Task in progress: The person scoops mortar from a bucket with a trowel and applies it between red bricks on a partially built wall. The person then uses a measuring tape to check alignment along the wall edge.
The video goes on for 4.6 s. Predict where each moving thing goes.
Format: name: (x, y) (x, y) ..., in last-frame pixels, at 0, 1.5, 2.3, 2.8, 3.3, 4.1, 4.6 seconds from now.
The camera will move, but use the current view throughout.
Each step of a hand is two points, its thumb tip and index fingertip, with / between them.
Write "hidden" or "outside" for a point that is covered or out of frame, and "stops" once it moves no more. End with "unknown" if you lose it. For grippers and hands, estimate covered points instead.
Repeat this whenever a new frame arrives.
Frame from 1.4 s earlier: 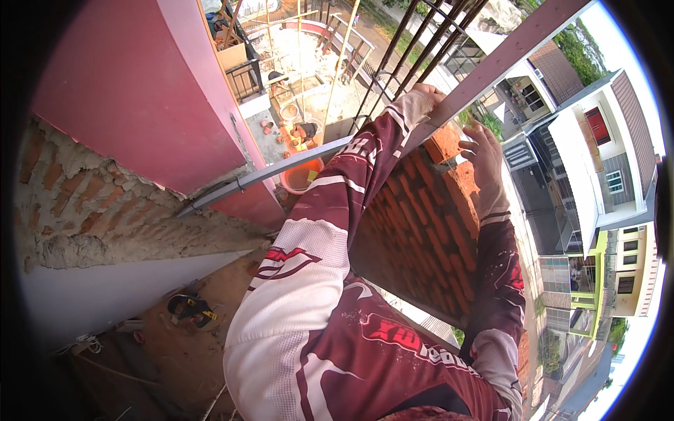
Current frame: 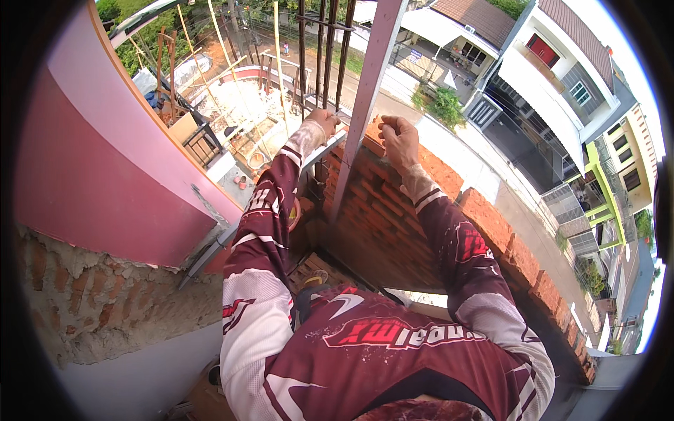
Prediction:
thin white mason's string line: (358, 123) (379, 155) (371, 158) (357, 124) (366, 103) (362, 75) (380, 100)
left hand: (338, 118)/(340, 123) (359, 137)/(363, 139) (333, 136)/(334, 139) (328, 101)/(326, 107) (339, 72)/(337, 79) (328, 68)/(326, 74) (363, 107)/(370, 102)
right hand: (381, 126)/(378, 121) (393, 148)/(389, 149) (403, 172)/(407, 148) (400, 143)/(399, 148) (403, 106)/(402, 111) (400, 74)/(400, 80) (389, 92)/(393, 80)

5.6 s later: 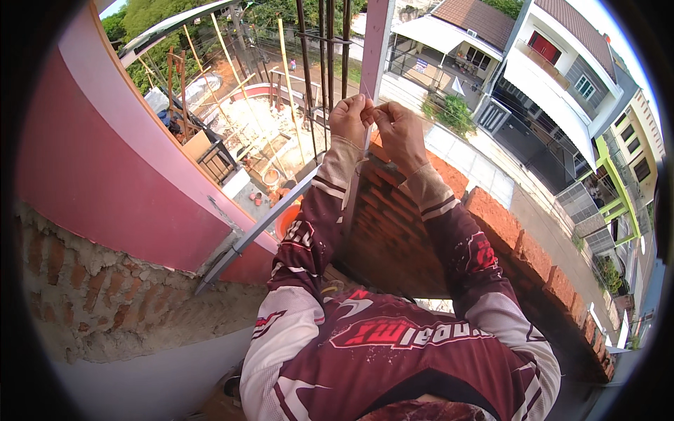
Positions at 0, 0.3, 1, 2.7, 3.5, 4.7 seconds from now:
thin white mason's string line: (373, 108) (372, 109) (381, 101) (386, 109) (394, 113) (415, 116)
left hand: (356, 95)/(363, 101) (359, 78)/(360, 82) (346, 76)/(351, 77) (351, 100)/(352, 96) (372, 84)/(377, 89) (394, 98)/(396, 106)
right hand: (376, 113)/(377, 114) (378, 111)/(378, 113) (409, 82)/(399, 86) (415, 95)/(405, 97) (408, 127)/(407, 121) (444, 109)/(442, 112)

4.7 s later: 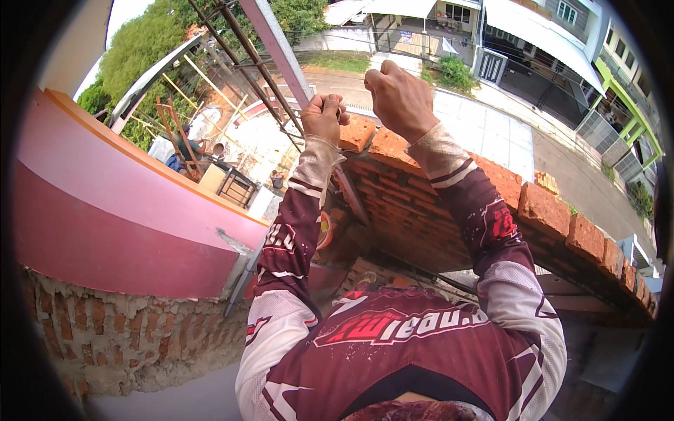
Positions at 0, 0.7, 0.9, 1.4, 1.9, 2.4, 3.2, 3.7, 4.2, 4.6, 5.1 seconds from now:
thin white mason's string line: (356, 103) (352, 106) (353, 104) (367, 86) (319, 74) (323, 78) (318, 94) (272, 93) (275, 91) (278, 89) (281, 86)
left hand: (333, 93)/(340, 99) (337, 84)/(346, 89) (338, 85)/(347, 88) (340, 82)/(348, 80) (277, 84)/(280, 83) (296, 55)/(308, 63) (271, 82)/(275, 80) (284, 87)/(285, 87) (307, 90)/(307, 89) (302, 73)/(302, 73) (287, 78)/(290, 79)
right hand: (377, 86)/(378, 89) (352, 107)/(345, 116) (354, 104)/(351, 113) (368, 72)/(367, 76) (341, 41)/(340, 45) (320, 44)/(319, 48) (346, 96)/(345, 89) (273, 104)/(274, 93) (261, 72)/(258, 58) (269, 68)/(276, 69) (270, 92)/(276, 80)

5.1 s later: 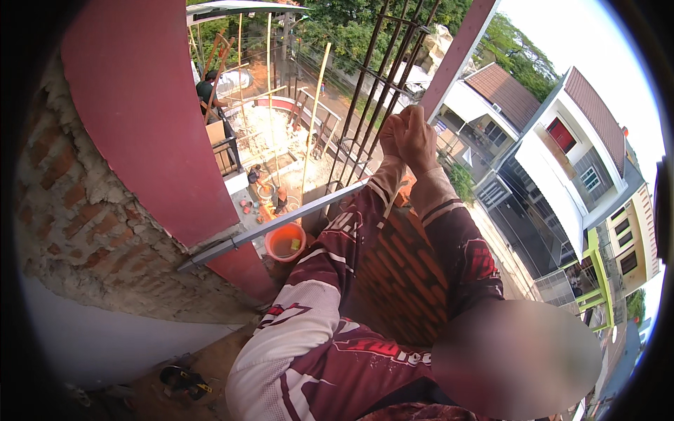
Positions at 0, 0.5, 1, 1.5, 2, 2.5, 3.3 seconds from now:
thin white mason's string line: (400, 118) (416, 122) (427, 127) (434, 125) (430, 123) (429, 121) (436, 114)
left hand: (403, 115)/(405, 118) (410, 123)/(414, 120) (421, 126)/(414, 119) (423, 121)/(417, 122) (426, 121)/(415, 120) (421, 110)/(414, 116) (419, 88)/(419, 91)
right hand: (395, 116)/(406, 112) (420, 122)/(433, 125) (442, 120)/(446, 124) (448, 114)/(454, 114) (443, 106)/(441, 108) (438, 104)/(432, 105) (450, 98)/(443, 104)

